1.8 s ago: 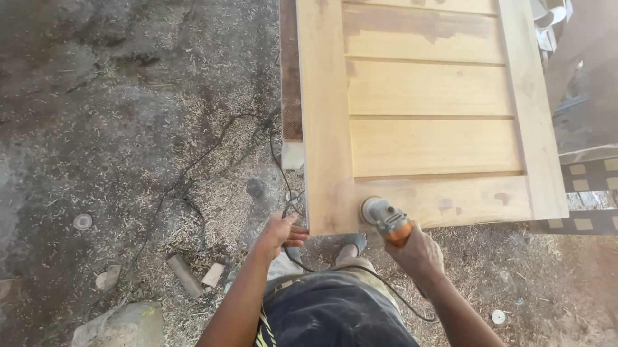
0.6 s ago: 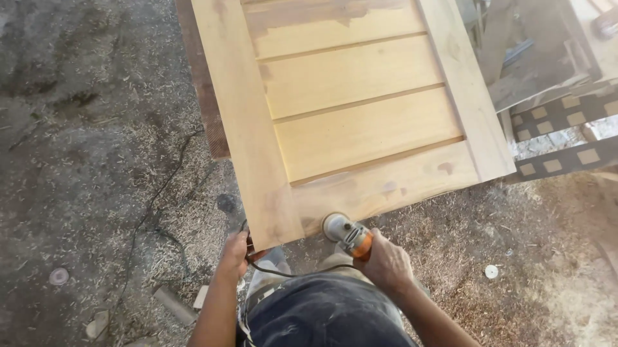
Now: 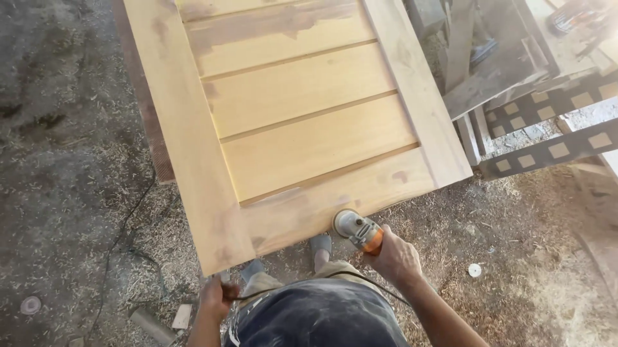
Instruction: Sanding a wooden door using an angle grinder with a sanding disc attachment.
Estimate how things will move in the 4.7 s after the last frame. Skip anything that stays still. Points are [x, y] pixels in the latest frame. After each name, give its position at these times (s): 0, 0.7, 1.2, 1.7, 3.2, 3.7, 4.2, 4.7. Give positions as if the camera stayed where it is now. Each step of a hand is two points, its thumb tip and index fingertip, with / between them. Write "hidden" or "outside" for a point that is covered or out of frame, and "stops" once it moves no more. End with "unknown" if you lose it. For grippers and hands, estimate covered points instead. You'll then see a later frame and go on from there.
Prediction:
orange and grey angle grinder: [365, 234] [446, 210] [422, 191] [314, 210] [441, 178] [412, 180] [295, 222] [359, 214]
black power cord: [295, 280] [335, 280] [324, 280] [287, 275] [340, 266] [331, 264] [278, 281] [290, 282]
left hand: [217, 272]/[224, 277] [244, 272]/[247, 280] [229, 272]/[232, 281] [213, 265]/[216, 271] [220, 275]/[223, 279] [228, 278]/[227, 276] [205, 277]/[210, 279] [209, 270]/[214, 279]
right hand: [365, 256]/[380, 238] [437, 227]/[457, 216] [411, 209]/[432, 198] [313, 232]/[328, 217] [431, 195]/[449, 189] [403, 199]/[425, 192] [300, 244]/[313, 224] [350, 236]/[370, 220]

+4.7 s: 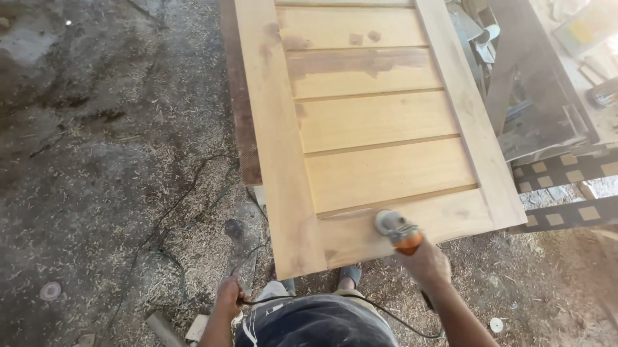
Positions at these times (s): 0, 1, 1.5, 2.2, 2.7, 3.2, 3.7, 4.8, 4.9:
orange and grey angle grinder: [404, 236] [380, 233] [419, 224] [365, 252] [424, 236] [454, 237] [495, 215] [489, 219] [490, 221]
black power cord: [314, 296] [301, 291] [318, 291] [324, 292] [339, 292] [358, 295] [375, 293] [373, 295] [373, 298]
left hand: [236, 271]/[240, 281] [223, 273]/[228, 280] [230, 269]/[235, 278] [250, 225]/[265, 225] [236, 252]/[249, 253] [270, 270]/[272, 284] [270, 278]/[276, 293] [274, 275]/[279, 291] [276, 276]/[280, 292]
right hand: [394, 256]/[412, 243] [375, 253]/[392, 237] [407, 242]/[428, 240] [365, 271]/[381, 258] [418, 255]/[435, 242] [448, 253]/[465, 244] [482, 231]/[500, 231] stops

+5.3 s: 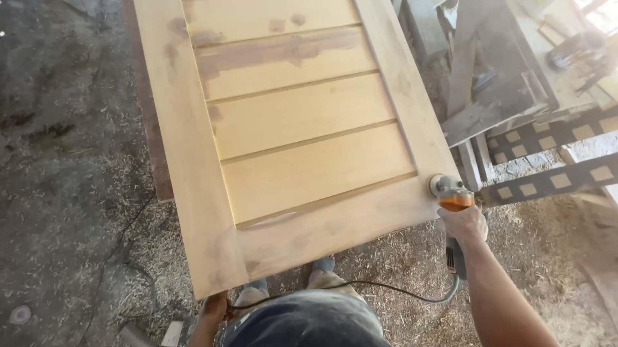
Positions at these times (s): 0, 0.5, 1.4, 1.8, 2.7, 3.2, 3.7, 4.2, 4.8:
orange and grey angle grinder: [454, 198] [461, 217] [445, 201] [444, 183] [455, 207] [443, 211] [394, 200] [271, 242] [380, 223]
black power cord: [333, 287] [333, 289] [331, 289] [333, 288] [332, 286] [332, 292] [321, 286] [249, 309] [319, 292]
left hand: [227, 282]/[232, 302] [228, 278]/[233, 300] [225, 281]/[229, 299] [222, 280]/[226, 303] [228, 282]/[234, 301] [222, 284]/[225, 304] [224, 284]/[229, 302] [210, 287]/[214, 305] [221, 286]/[228, 311]
right hand: [439, 217]/[460, 216] [440, 230]/[461, 228] [435, 222]/[455, 217] [433, 199]/[454, 195] [442, 223]/[461, 221] [431, 228]/[449, 225] [386, 221]/[405, 212] [282, 258]/[289, 241] [374, 245]/[388, 236]

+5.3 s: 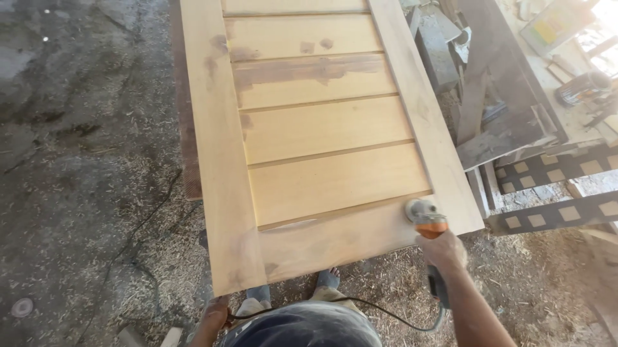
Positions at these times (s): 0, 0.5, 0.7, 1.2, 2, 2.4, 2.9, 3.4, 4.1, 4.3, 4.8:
orange and grey angle grinder: [430, 223] [285, 247] [305, 239] [408, 231] [382, 228] [283, 255] [369, 245] [298, 226] [335, 268] [377, 257] [439, 225]
black power cord: [323, 301] [252, 309] [258, 306] [328, 293] [306, 299] [262, 305] [288, 303] [262, 296] [271, 293] [303, 291] [326, 282]
left hand: [226, 290]/[231, 305] [224, 282]/[229, 307] [226, 279]/[230, 301] [236, 278]/[238, 299] [229, 283]/[233, 301] [211, 284]/[214, 299] [212, 281]/[213, 298] [208, 276]/[211, 289] [213, 274]/[215, 295] [237, 279]/[236, 296] [239, 277]/[244, 292]
right hand: [418, 242]/[438, 240] [296, 262]/[307, 247] [312, 257]/[322, 242] [403, 249]/[414, 239] [374, 249]/[393, 244] [288, 276]/[303, 259] [361, 265]/[379, 255] [299, 249]/[314, 239] [341, 286]/[352, 276] [375, 272]/[392, 266] [424, 245]/[446, 242]

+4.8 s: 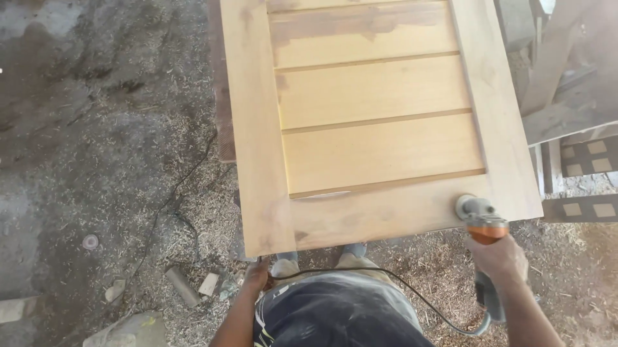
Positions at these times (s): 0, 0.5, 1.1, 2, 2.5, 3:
orange and grey angle grinder: [486, 225] [355, 243] [335, 262] [356, 247] [509, 244] [417, 204]
black power cord: [352, 269] [322, 276] [312, 276] [319, 270] [373, 272] hidden
right hand: [465, 244]/[491, 244] [355, 264]/[372, 254] [343, 280]/[360, 264] [357, 268]/[374, 254] [489, 258]/[510, 259] [420, 226]/[432, 214]

